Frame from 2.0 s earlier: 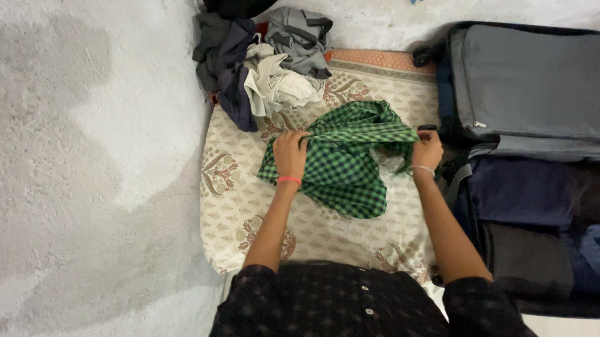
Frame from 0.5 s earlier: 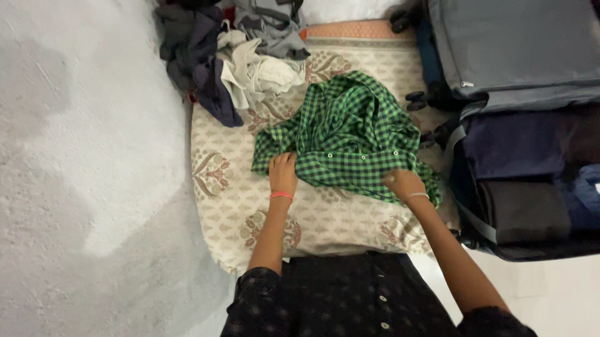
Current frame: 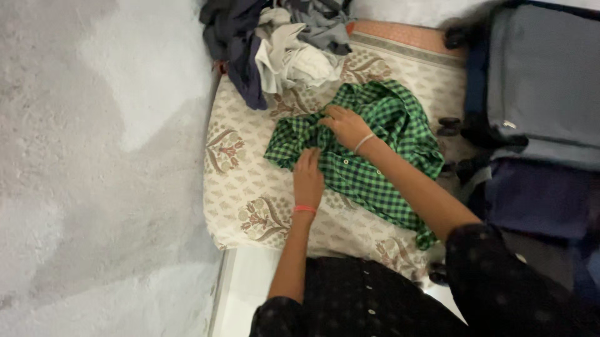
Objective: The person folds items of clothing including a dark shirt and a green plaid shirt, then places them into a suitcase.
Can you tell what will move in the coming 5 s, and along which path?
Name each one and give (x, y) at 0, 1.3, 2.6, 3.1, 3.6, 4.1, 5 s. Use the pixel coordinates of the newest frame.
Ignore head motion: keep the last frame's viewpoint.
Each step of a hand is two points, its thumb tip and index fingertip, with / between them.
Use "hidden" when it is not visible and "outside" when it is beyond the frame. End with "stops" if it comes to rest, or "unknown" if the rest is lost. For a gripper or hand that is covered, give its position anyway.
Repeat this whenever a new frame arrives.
green plaid shirt: (366, 150) (362, 149) (363, 158) (359, 156) (353, 156) (358, 144) (368, 149)
left hand: (316, 170)/(318, 152) (349, 173)/(349, 172) (351, 178)/(354, 168) (328, 159)/(334, 153) (310, 144)/(314, 134) (340, 169)/(335, 167) (360, 171)/(355, 168)
right hand: (336, 127)/(323, 122) (356, 172)/(358, 165) (360, 180)/(364, 176) (362, 169)/(363, 164) (368, 151)/(365, 146) (357, 161)/(354, 155) (369, 172)/(369, 165)

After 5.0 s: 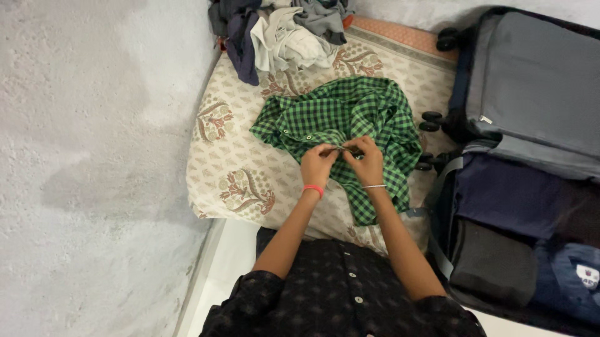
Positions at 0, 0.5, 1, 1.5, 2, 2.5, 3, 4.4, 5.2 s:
green plaid shirt: (347, 129) (347, 131) (344, 131) (344, 128) (340, 134) (336, 135) (339, 134) (349, 135) (350, 135)
left hand: (337, 150)/(333, 148) (338, 150)/(322, 142) (335, 145)/(342, 130) (330, 141)/(336, 136) (308, 137)/(316, 127) (332, 161)/(325, 162) (328, 172)/(330, 173) (351, 144)/(343, 127) (347, 140)/(350, 135)
right hand: (345, 151)/(346, 144) (342, 154)/(343, 147) (346, 147)/(348, 140) (344, 150)/(344, 143) (354, 143)/(352, 138) (347, 148)/(351, 144) (351, 150)/(354, 145) (356, 147)/(361, 136) (368, 146)/(363, 139)

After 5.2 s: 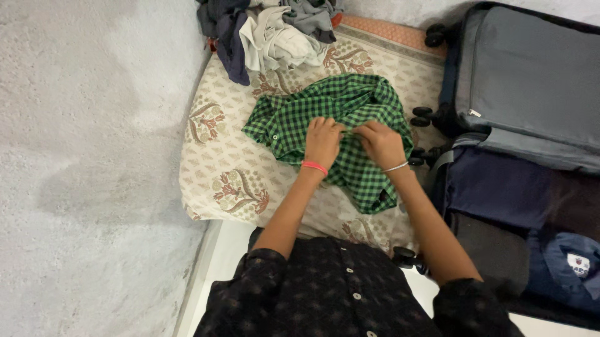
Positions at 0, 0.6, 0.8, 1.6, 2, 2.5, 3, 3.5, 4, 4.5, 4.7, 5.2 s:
green plaid shirt: (342, 129) (338, 129) (335, 133) (328, 148) (328, 139) (318, 71) (319, 110) (314, 135) (308, 134) stops
pile of cream, navy and grey clothes: (266, 35) (266, 35) (266, 35) (266, 35) (266, 35) (266, 35) (266, 35) (266, 35) (266, 35) (263, 15) (263, 15) (256, 0)
left hand: (340, 134)/(343, 129) (334, 139)/(330, 132) (338, 174)/(343, 169) (352, 106)/(346, 76) (294, 67)/(293, 73) (200, 77)/(200, 70) (244, 144)/(223, 119) (194, 178)/(199, 187) (221, 134)/(216, 125) (230, 59)/(215, 69) (246, 41)/(242, 59) (252, 44)/(238, 45)
right hand: (360, 138)/(355, 132) (362, 140)/(371, 147) (381, 145)/(383, 138) (366, 155)/(368, 138) (393, 125)/(396, 121) (434, 92)/(433, 87) (371, 166)/(364, 148) (373, 186)/(376, 185) (321, 102)/(321, 98) (289, 34)/(314, 41) (278, 38)/(294, 39) (272, 34)/outside

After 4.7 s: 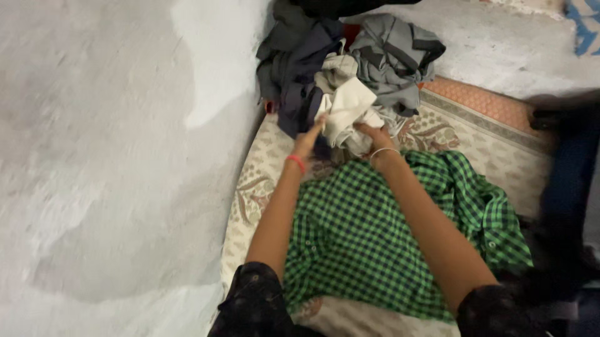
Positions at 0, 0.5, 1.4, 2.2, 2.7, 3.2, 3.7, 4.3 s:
green plaid shirt: (380, 234) (380, 234) (378, 255) (359, 223) (356, 223) (349, 218) (348, 245) (359, 228)
pile of cream, navy and grey clothes: (342, 82) (338, 65) (338, 84) stops
left hand: (322, 118)/(310, 126) (325, 111)/(308, 106) (315, 270)/(313, 243) (248, 281)/(249, 258) (309, 262)/(303, 245) (297, 272)/(306, 259) (336, 219)/(329, 190) (313, 134)/(309, 122)
right hand: (360, 124)/(376, 117) (352, 110)/(379, 78) (358, 227)/(359, 210) (348, 117)/(338, 115) (391, 229)/(389, 222) (436, 305)/(429, 292) (435, 258)/(450, 238) (490, 164)/(516, 146)

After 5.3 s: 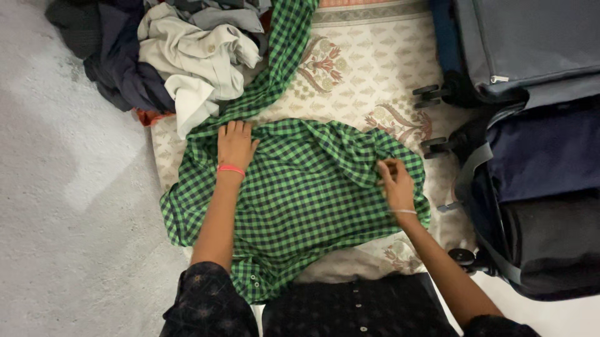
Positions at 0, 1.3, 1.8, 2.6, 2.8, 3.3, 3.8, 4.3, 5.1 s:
green plaid shirt: (295, 192) (300, 183) (312, 167) (288, 183) (287, 185) (273, 187) (268, 173) (269, 182) (299, 182)
left hand: (257, 141)/(248, 124) (238, 129)/(232, 120) (236, 117)/(229, 105) (174, 171)/(166, 171) (153, 178)/(155, 177) (144, 176)/(134, 174) (144, 192)/(133, 189) (213, 198)/(188, 188) (416, 213)/(414, 182)
right hand: (375, 165)/(379, 164) (409, 126)/(415, 122) (384, 60)/(390, 57) (261, 150)/(258, 122) (264, 149)/(262, 122) (189, 177)/(169, 153) (157, 134)/(127, 125) (314, 151)/(312, 127) (416, 186)/(418, 172)

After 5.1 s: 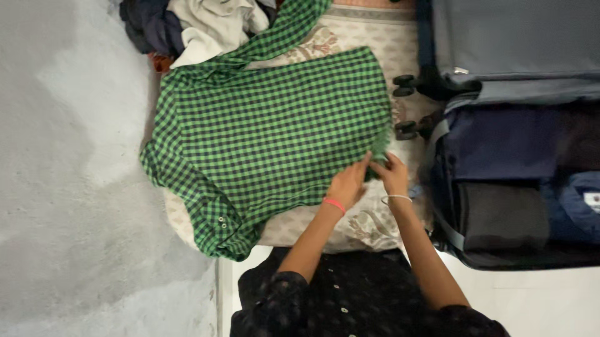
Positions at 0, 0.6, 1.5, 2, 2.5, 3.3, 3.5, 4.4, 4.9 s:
green plaid shirt: (267, 140) (261, 130) (276, 141) (277, 136) (272, 145) (264, 152) (266, 154) (273, 152) (274, 149)
left hand: (365, 183)/(366, 153) (347, 131)/(338, 141) (286, 215)/(283, 193) (265, 208)/(255, 205) (241, 103)/(243, 90) (238, 144)/(244, 138) (248, 153)/(251, 146) (249, 120)/(258, 103) (251, 114)/(253, 105)
right hand: (371, 164)/(376, 154) (384, 117)/(359, 125) (364, 197)/(365, 177) (372, 179)/(376, 172) (332, 74)/(321, 59) (354, 108)/(350, 104) (359, 119)/(355, 114) (383, 80)/(389, 76) (361, 96)/(351, 86)

